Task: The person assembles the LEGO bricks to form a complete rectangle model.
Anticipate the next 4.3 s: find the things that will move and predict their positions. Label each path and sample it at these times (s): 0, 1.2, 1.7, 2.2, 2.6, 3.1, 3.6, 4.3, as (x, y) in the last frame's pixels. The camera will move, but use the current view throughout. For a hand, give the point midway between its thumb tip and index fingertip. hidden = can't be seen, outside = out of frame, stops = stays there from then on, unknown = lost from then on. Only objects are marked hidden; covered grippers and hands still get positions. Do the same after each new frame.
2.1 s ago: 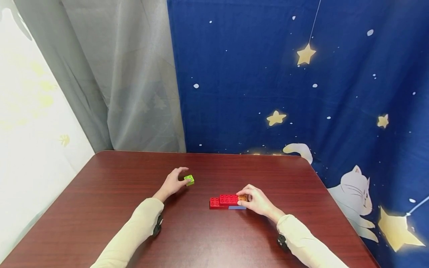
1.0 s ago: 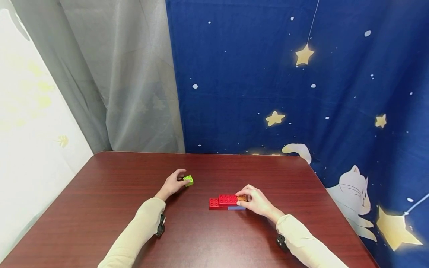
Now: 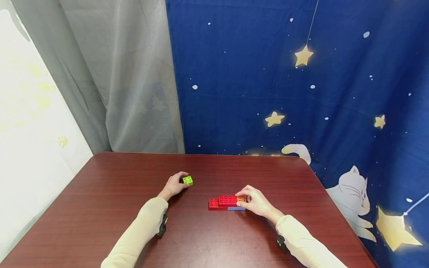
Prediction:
lime green square brick: (188, 181) (189, 182) (196, 185) (201, 188) (206, 191) (211, 193) (214, 198) (214, 200)
left hand: (184, 180) (186, 182) (193, 186) (198, 189) (203, 192) (208, 194) (211, 198) (212, 200)

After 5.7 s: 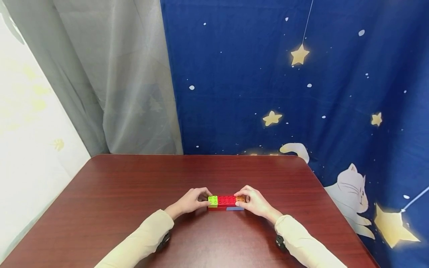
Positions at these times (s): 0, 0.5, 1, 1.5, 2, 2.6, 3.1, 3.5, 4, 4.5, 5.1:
lime green square brick: (213, 201) (213, 201) (213, 201) (213, 201) (212, 201) (212, 201) (212, 201) (212, 201) (213, 195) (212, 193) (211, 192)

